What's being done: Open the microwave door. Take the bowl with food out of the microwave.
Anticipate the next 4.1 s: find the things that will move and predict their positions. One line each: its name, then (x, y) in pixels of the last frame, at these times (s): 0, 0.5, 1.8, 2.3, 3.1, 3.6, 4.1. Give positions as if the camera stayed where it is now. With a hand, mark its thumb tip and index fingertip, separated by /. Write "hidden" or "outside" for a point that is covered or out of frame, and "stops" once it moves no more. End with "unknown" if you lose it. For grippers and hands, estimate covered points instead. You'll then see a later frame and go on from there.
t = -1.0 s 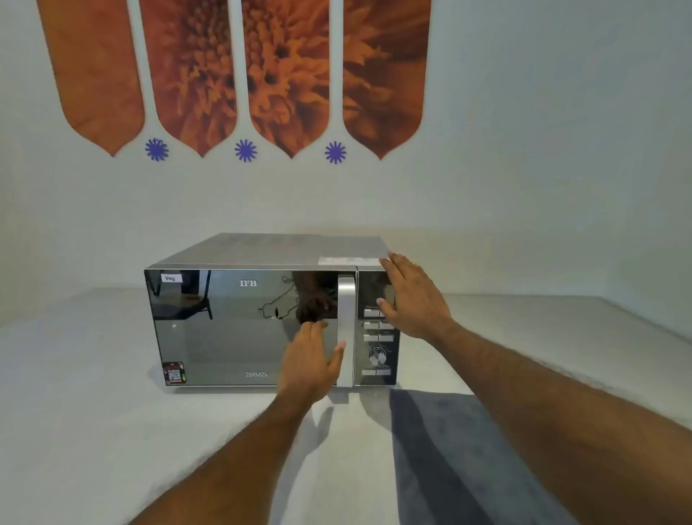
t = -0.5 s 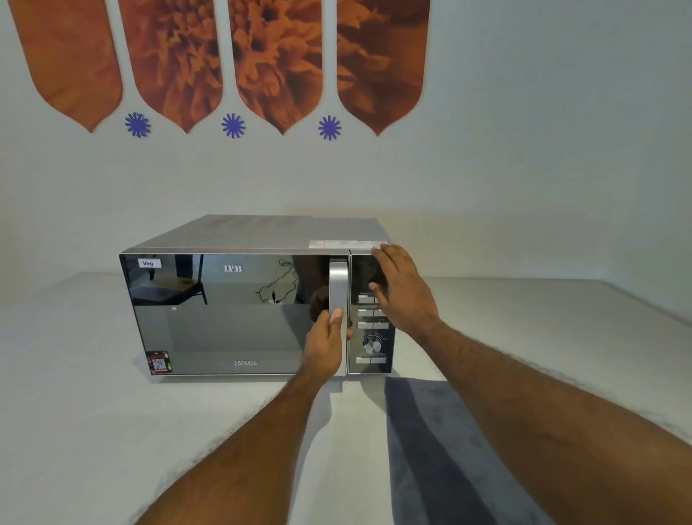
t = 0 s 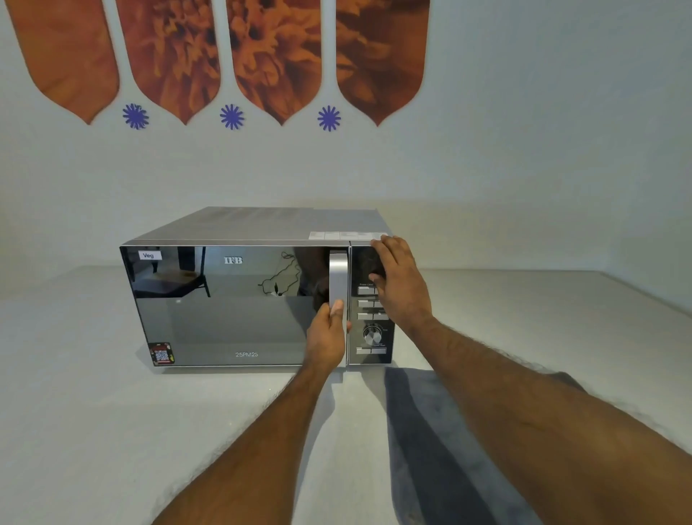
mirrored microwave door with silver handle: (238, 305) (232, 322) (110, 392) (110, 385) stops
left hand: (340, 299)/(346, 306) (328, 331)/(339, 337) outside outside (253, 318)/(258, 322) (255, 296)/(256, 293) (258, 295)/(267, 296)
right hand: (373, 275)/(379, 239) (378, 282)/(383, 238) (368, 294)/(383, 242) (362, 296)/(381, 245) (288, 337)/(293, 313) (284, 286)/(286, 286) (283, 285)/(278, 289)

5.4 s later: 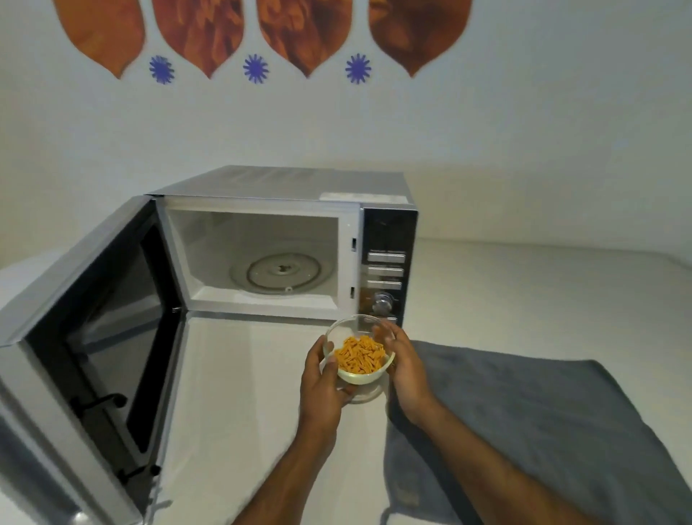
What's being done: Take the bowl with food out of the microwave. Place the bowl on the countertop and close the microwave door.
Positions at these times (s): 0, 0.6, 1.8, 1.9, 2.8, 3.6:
mirrored microwave door with silver handle: (108, 336) (108, 336) (108, 336) (108, 336) (187, 307) (242, 278)
glass bowl with orange food: (359, 351) (478, 386) (468, 408) stops
left hand: (333, 353)/(328, 334) (452, 379)/(463, 365) (254, 433)/(261, 398) (208, 468)/(214, 433) (173, 338)/(177, 298) (323, 263)/(326, 240)
right hand: (385, 336)/(374, 322) (507, 372)/(486, 367) (313, 388)/(312, 370) (283, 394)/(281, 375) (246, 387)/(247, 368) (309, 306)/(327, 290)

